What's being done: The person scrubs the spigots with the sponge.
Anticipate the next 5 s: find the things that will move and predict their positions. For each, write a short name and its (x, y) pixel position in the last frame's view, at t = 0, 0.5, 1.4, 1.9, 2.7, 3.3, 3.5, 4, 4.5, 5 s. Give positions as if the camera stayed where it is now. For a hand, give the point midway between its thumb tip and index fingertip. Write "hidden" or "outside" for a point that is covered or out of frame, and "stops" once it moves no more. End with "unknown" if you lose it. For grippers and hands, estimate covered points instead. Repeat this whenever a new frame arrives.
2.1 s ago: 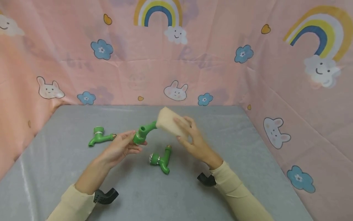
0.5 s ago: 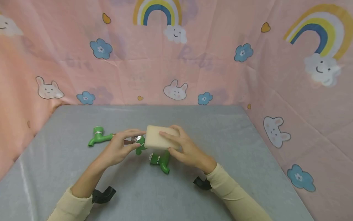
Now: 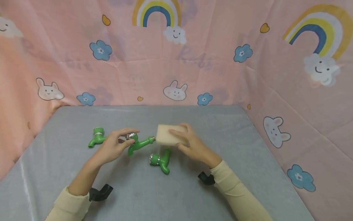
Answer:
beige sponge: (170, 135) (174, 132) (173, 132) (173, 133) (171, 133) (160, 137) (160, 137) (165, 131) (171, 127) (164, 132)
green spigot: (138, 145) (136, 152) (135, 156) stops
green spigot: (98, 138) (98, 138) (98, 138) (98, 138) (104, 137) (141, 138) (142, 139) (144, 138) (145, 139) (142, 143)
left hand: (143, 136) (140, 140) (128, 131) (104, 130) (107, 131) (141, 132) (143, 132) (145, 136) (145, 136) (149, 140)
right hand: (179, 137) (182, 134) (182, 134) (181, 135) (180, 135) (169, 140) (171, 140) (174, 136) (179, 132) (172, 136)

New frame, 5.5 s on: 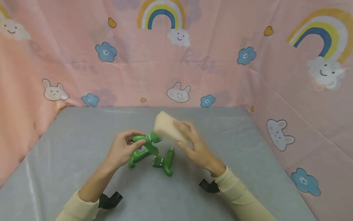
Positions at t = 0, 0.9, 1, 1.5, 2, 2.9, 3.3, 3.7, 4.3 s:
beige sponge: (171, 128) (175, 129) (174, 125) (171, 134) (167, 137) (170, 132) (170, 130) (164, 138) (176, 128)
green spigot: (148, 142) (137, 129) (143, 135) (136, 137) (143, 137) (150, 137) (149, 136) (143, 146) (150, 136)
left hand: (151, 138) (139, 128) (146, 132) (140, 129) (150, 135) (155, 136) (154, 139) (157, 144) (153, 138)
right hand: (180, 132) (182, 134) (182, 132) (179, 136) (176, 140) (180, 136) (179, 136) (174, 142) (185, 133)

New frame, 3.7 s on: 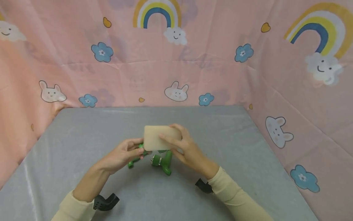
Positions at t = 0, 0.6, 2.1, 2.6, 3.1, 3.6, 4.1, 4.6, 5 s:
beige sponge: (162, 138) (173, 128) (171, 131) (164, 135) (166, 130) (165, 133) (159, 136) (168, 129) (158, 138)
green spigot: (141, 146) (147, 136) (147, 130) (144, 129) (147, 140) (147, 156) (142, 152) (135, 139) (145, 157)
left hand: (154, 144) (150, 138) (144, 132) (142, 130) (146, 131) (156, 137) (157, 144) (150, 137) (158, 141)
right hand: (171, 142) (182, 133) (180, 135) (175, 138) (177, 135) (174, 138) (170, 140) (176, 135) (166, 143)

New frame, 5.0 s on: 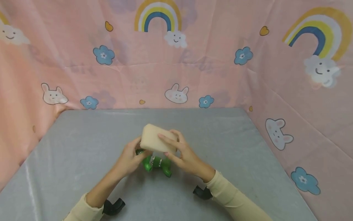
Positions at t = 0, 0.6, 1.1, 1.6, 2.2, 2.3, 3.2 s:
beige sponge: (158, 139) (158, 139) (158, 145) (166, 139) (158, 145) (162, 142) (184, 133)
green spigot: (146, 158) (141, 151) (136, 148) (138, 144) (137, 140) (135, 138) (110, 138)
left hand: (159, 142) (147, 139) (144, 136) (137, 133) (136, 133) (132, 130) (112, 132)
right hand: (167, 144) (168, 142) (166, 147) (173, 142) (167, 149) (169, 146) (191, 134)

